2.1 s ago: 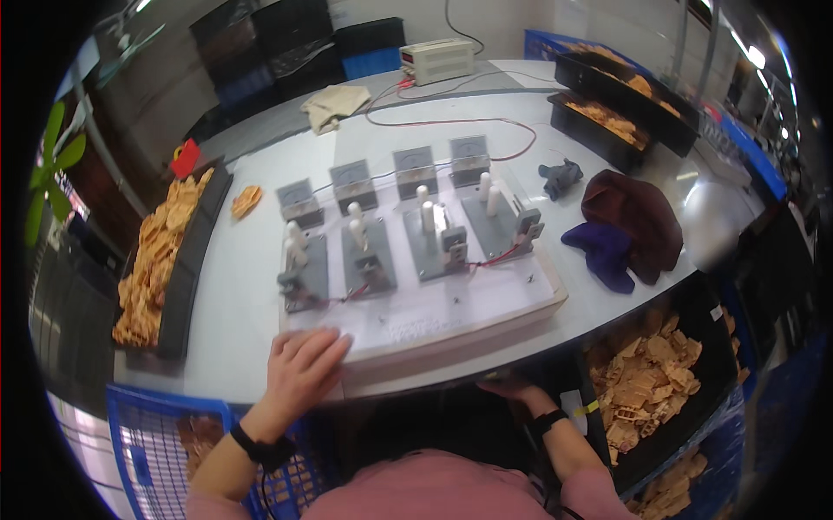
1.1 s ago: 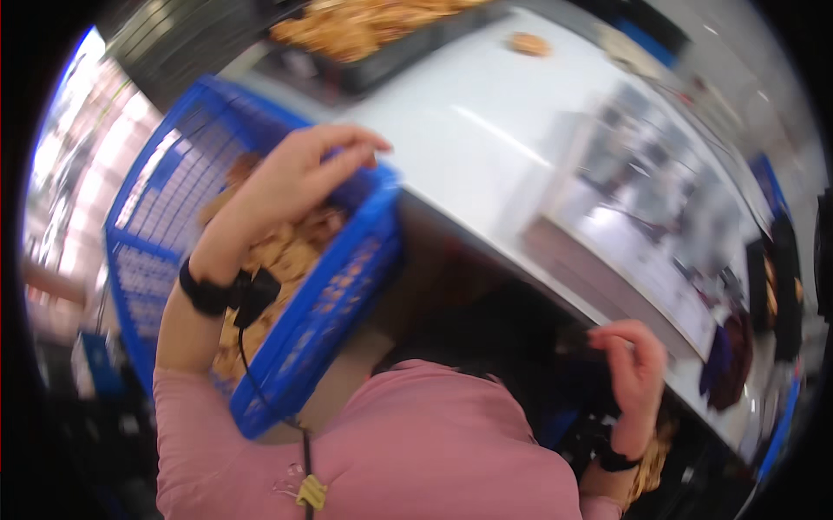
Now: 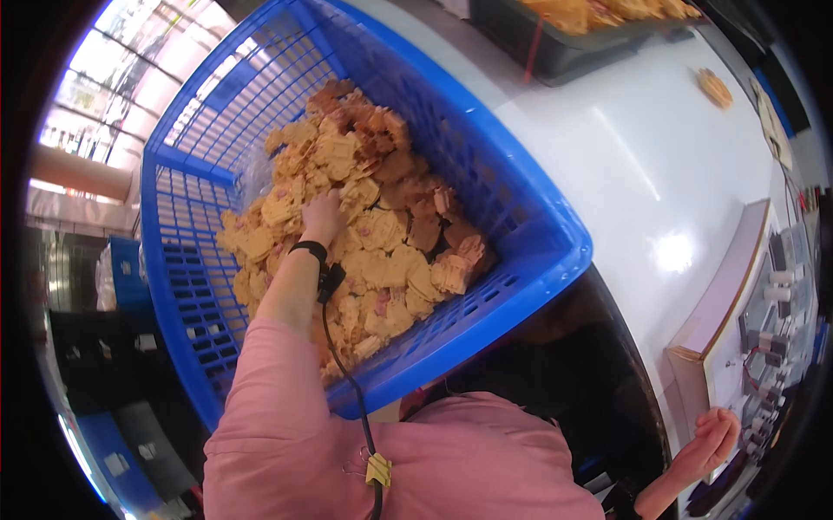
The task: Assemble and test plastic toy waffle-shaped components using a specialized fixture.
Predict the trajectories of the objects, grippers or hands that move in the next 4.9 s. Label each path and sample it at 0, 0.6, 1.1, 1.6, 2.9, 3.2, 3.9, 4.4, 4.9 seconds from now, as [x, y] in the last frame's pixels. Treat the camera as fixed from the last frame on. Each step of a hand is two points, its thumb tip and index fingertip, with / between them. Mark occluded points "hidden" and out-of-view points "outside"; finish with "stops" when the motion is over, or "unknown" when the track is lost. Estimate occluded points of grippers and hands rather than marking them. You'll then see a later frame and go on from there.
tan plastic toy gearbox: hidden [460, 19] [774, 208] [668, 36] [771, 209] [779, 217] [797, 248] [797, 295] [783, 291]
left hand: [347, 213]/[334, 196] [378, 7]/outside [783, 156]/[755, 123] [678, 56]/[700, 52] [775, 159]/[763, 154] [788, 185]/[771, 158] [807, 226]/[798, 190] [804, 281]/[803, 257] [753, 90]/[724, 64]
right hand: [723, 420]/[716, 417] [720, 394]/[718, 383] [736, 378]/[748, 362] [777, 214]/[769, 159] [721, 370]/[740, 349] [746, 347]/[776, 337] [740, 359]/[758, 347] [742, 360]/[762, 346] [741, 352]/[768, 341]

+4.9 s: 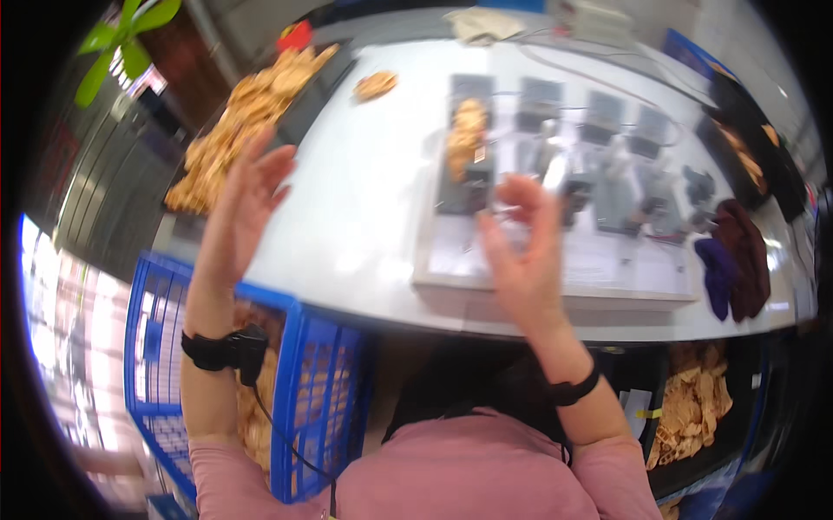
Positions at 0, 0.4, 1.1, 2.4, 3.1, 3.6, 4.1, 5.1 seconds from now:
tan plastic toy gearbox: hidden hidden [237, 391] [375, 185] [410, 146] [430, 127] [547, 80] [567, 150]
left hand: [237, 161]/[268, 133] [250, 381]/[244, 380] [273, 406]/[257, 399] [336, 167]/[387, 170] [381, 123]/[420, 143] [397, 105]/[436, 125] [563, 72]/[526, 47] [222, 264]/[224, 257]
right hand: [483, 222]/[508, 179] [562, 190]/[570, 161] [573, 180]/[584, 152] [592, 214]/[614, 182] [582, 219]/[595, 191] [574, 223]/[589, 192] [562, 233]/[579, 214] [655, 192]/[664, 171]

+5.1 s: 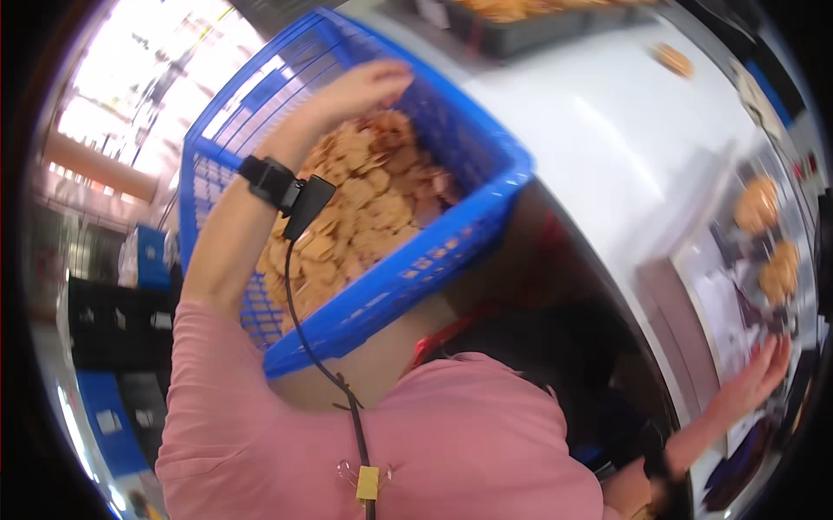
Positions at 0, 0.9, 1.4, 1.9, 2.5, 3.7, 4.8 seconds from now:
tan plastic toy gearbox: hidden [333, 155] [685, 306] [728, 326] [782, 269] [781, 312] [781, 312]
left hand: [412, 79]/[406, 75] [322, 166]/[334, 151] [640, 348]/[679, 296] [724, 339]/[740, 292] [796, 248]/[787, 254] unknown
right hand: [774, 342]/[784, 334] [772, 347]/[781, 335] [669, 338]/[716, 309] [718, 383]/[746, 373] [751, 362]/[767, 361] [751, 374]/[759, 367] [766, 407]/[756, 400]

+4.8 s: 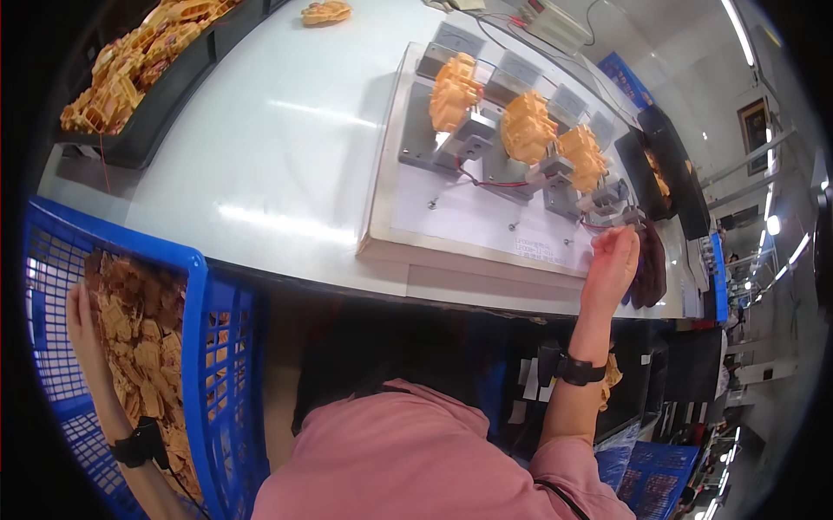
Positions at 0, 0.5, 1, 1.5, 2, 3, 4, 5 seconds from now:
left hand: [79, 293]/[81, 278] [401, 219]/[414, 193] [406, 214]/[409, 202] [409, 213]/[410, 202] [418, 214]/[420, 200] [422, 213]/[423, 201] [421, 215]/[421, 212] [420, 212]/[422, 207]
right hand: [629, 230]/[612, 233] [569, 245]/[567, 236] [564, 253]/[565, 244] [567, 247]/[568, 242] [515, 241]/[517, 227] [513, 241]/[520, 230] stops

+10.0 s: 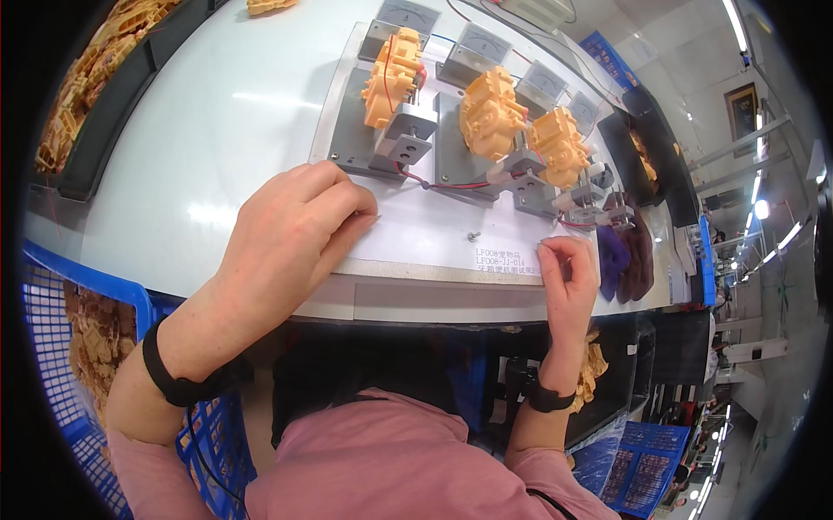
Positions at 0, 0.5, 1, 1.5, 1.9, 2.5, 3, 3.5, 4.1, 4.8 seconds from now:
tan plastic toy gearbox: [558, 146] [558, 146] [558, 146] [558, 146] [558, 146] [558, 146] [552, 150] [600, 130] [582, 445] hidden
right hand: [541, 251]/[548, 245] [541, 252]/[548, 246] [540, 251]/[547, 244] [534, 250]/[541, 247] [526, 251]/[536, 248] [523, 251]/[538, 243] [544, 214]/[577, 186] [524, 214]/[557, 187] [567, 456]/[576, 452] outside

